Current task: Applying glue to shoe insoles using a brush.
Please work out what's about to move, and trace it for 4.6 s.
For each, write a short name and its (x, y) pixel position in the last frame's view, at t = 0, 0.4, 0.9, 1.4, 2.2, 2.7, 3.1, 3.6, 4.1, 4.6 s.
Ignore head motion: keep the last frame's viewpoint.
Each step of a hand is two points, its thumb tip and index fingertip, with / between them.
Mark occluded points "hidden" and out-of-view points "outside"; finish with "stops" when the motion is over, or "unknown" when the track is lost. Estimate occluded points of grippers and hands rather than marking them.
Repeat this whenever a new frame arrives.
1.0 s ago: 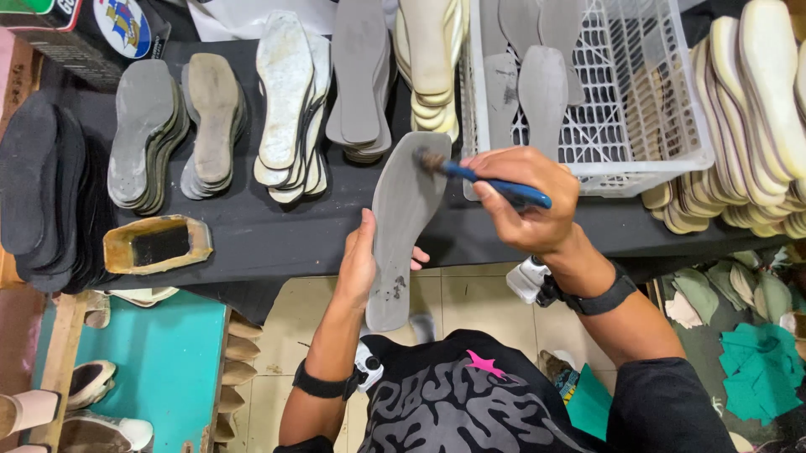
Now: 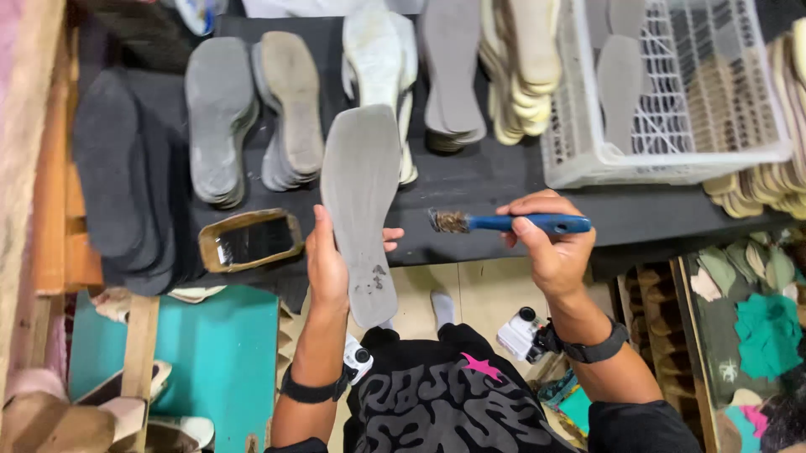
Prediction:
gray insole with dark heel marks: (360, 211) (209, 279) (201, 298) (258, 276) (695, 244) outside (745, 112) (655, 105) (643, 125) (672, 118)
blue-handled glue brush: (509, 223) (285, 237) (251, 232) (259, 232) (272, 231) stops
left hand: (312, 209)/(370, 204) (140, 302)/(204, 265) (129, 323)/(191, 284) (193, 291)/(264, 264) (692, 210)/(707, 233) (751, 149)/(761, 162) (586, 142)/(594, 139) (480, 157)/(489, 159) (473, 149)/(483, 151) (508, 154)/(517, 153)
right hand: (515, 223)/(514, 215) (295, 268)/(266, 253) (264, 284)/(220, 262) (311, 291)/(294, 255) (793, 222)/(805, 190) outside unknown

